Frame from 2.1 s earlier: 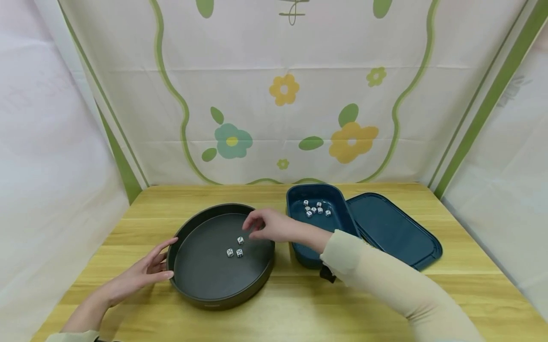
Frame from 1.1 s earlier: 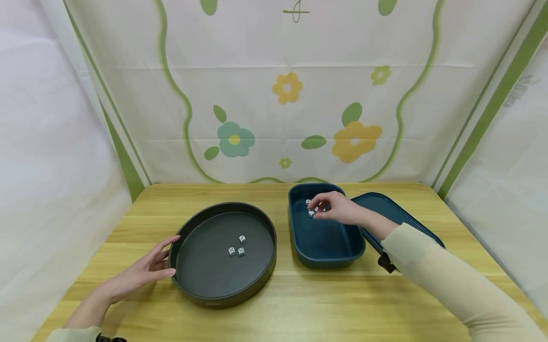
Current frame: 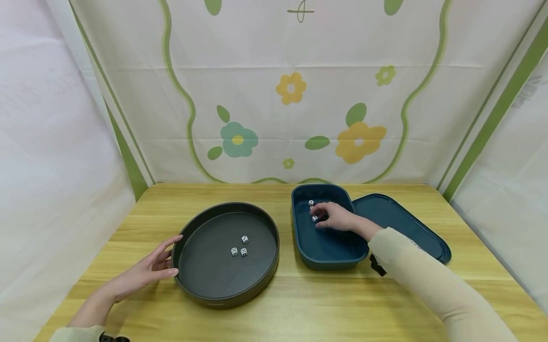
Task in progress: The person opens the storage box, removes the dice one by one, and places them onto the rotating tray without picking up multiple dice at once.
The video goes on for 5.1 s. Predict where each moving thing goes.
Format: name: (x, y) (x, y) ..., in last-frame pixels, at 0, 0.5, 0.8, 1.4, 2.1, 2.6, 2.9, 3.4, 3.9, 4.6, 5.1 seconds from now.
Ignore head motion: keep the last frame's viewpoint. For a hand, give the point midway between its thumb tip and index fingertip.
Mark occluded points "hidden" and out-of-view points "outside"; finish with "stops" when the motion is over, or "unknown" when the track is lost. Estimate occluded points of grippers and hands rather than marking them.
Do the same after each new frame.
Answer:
small white die: (314, 219) (315, 227) (315, 226) (299, 224) (248, 239) (225, 250) stops
right hand: (314, 222) (315, 229) (314, 228) (298, 226) (246, 243) (221, 253) (219, 251) (227, 248) (252, 237) (316, 215) (317, 214)

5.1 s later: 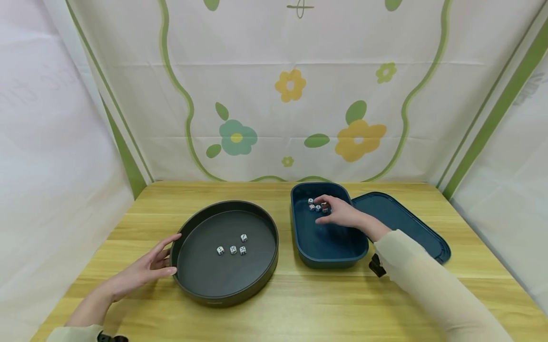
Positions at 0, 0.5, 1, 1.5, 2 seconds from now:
small white die: (318, 207) (317, 210) (313, 220) (314, 226) (300, 223)
right hand: (316, 213) (314, 215) (312, 223) (312, 229) (298, 225)

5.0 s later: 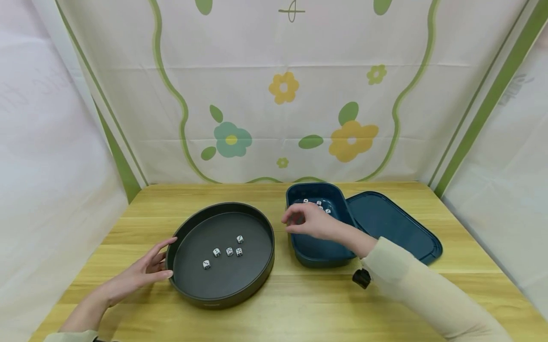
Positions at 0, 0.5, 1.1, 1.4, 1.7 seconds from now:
right hand: (284, 229) (317, 218) (316, 215) (313, 214) (311, 211)

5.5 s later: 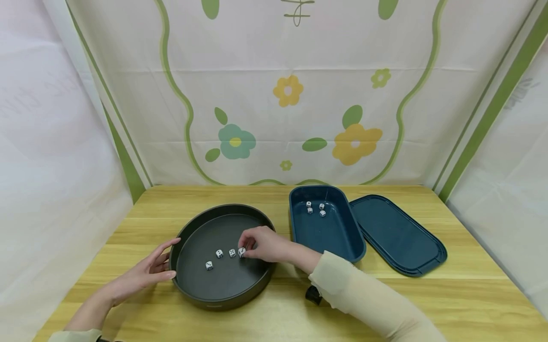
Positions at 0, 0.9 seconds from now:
small white die: (242, 252) (234, 259)
right hand: (241, 256) (253, 244)

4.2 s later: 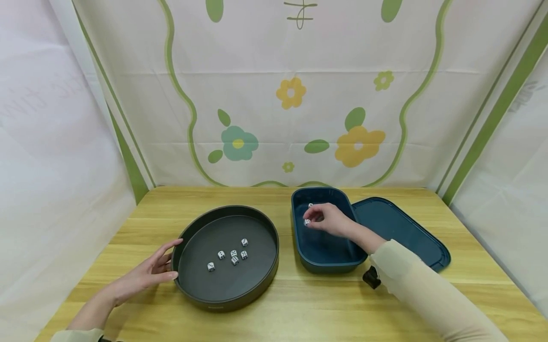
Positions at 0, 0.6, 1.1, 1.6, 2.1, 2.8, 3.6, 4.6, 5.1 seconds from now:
small white die: (307, 222) (279, 229) (256, 241) (235, 249) (226, 262) stops
small white die: (312, 211) (312, 211) (312, 211) (312, 211) (312, 211) (312, 211) (312, 211) (309, 213) (304, 227)
right hand: (306, 225) (277, 232) (253, 244) (233, 253) (224, 258) (275, 230) (319, 213) (310, 218) (303, 229)

